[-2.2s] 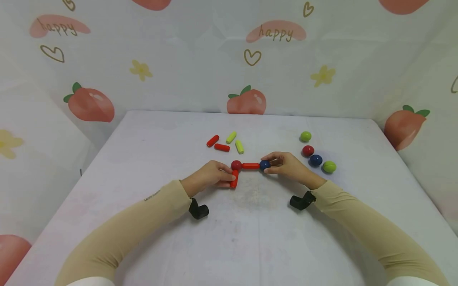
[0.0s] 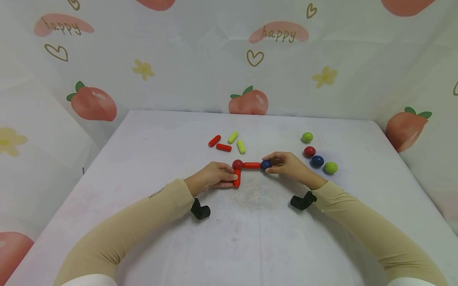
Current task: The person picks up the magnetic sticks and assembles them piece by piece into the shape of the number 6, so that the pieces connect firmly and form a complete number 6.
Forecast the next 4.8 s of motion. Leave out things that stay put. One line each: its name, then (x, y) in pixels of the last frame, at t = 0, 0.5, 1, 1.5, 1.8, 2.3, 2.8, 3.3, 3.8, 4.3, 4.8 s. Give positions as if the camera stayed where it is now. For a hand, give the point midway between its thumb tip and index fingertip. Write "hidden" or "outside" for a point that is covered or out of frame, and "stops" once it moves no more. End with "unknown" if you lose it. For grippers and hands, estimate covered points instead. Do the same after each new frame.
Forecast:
right hand: (263, 166) (263, 166) (266, 162) (295, 145) (318, 145) (333, 160) (329, 166) (328, 167) (328, 167) (332, 163) (327, 160)

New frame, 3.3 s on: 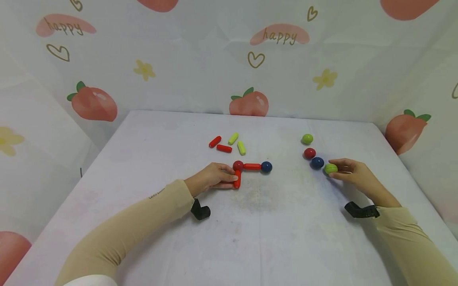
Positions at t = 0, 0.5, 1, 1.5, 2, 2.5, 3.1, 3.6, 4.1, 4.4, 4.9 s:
green magnetic ball: (331, 170) (331, 170) (334, 165) (328, 162) (310, 163) (289, 170) (263, 182) (248, 189) (241, 194) stops
right hand: (328, 168) (328, 168) (332, 164) (327, 162) (310, 164) (287, 171) (261, 183) (245, 190) (237, 195) stops

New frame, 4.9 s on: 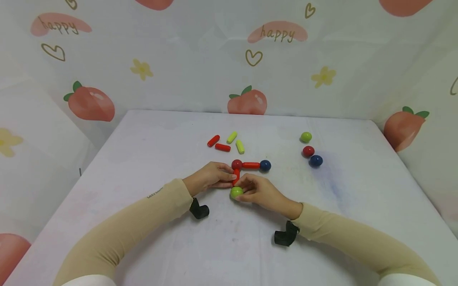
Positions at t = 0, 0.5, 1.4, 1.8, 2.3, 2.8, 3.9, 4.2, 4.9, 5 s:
left hand: (234, 176) (234, 175) (233, 175) (233, 175) (229, 172) (211, 134) (211, 138) (211, 140) (209, 138) (208, 136)

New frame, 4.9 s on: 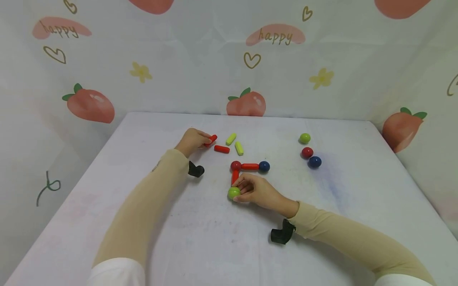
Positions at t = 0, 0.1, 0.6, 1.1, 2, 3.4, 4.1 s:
red magnetic stick: (211, 141) (210, 138) (213, 137) (221, 164) (228, 213) (232, 210) (233, 209)
left hand: (208, 139) (208, 137) (211, 135) (218, 162) (227, 211) (229, 208) (229, 207)

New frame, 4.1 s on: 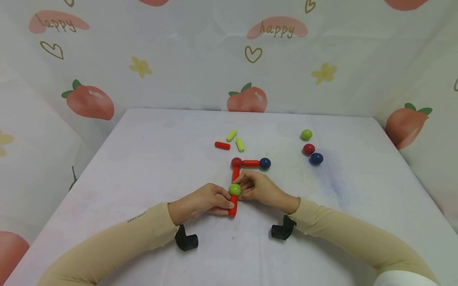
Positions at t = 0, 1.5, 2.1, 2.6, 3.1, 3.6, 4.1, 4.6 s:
right hand: (235, 192) (235, 192) (250, 181) (289, 147) (313, 147) (315, 155) (313, 157) (312, 159)

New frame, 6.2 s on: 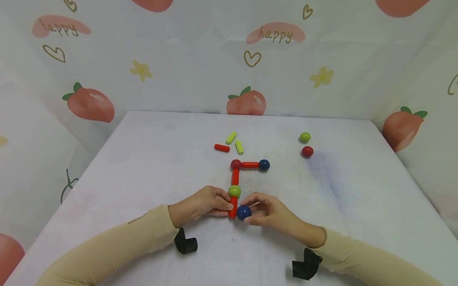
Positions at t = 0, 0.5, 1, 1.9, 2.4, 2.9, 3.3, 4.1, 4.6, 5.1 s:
blue magnetic ball: (244, 213) (237, 224) (234, 225) stops
right hand: (241, 214) (236, 226) (232, 229) (229, 228) (231, 228) (244, 195) (261, 161) (259, 165) stops

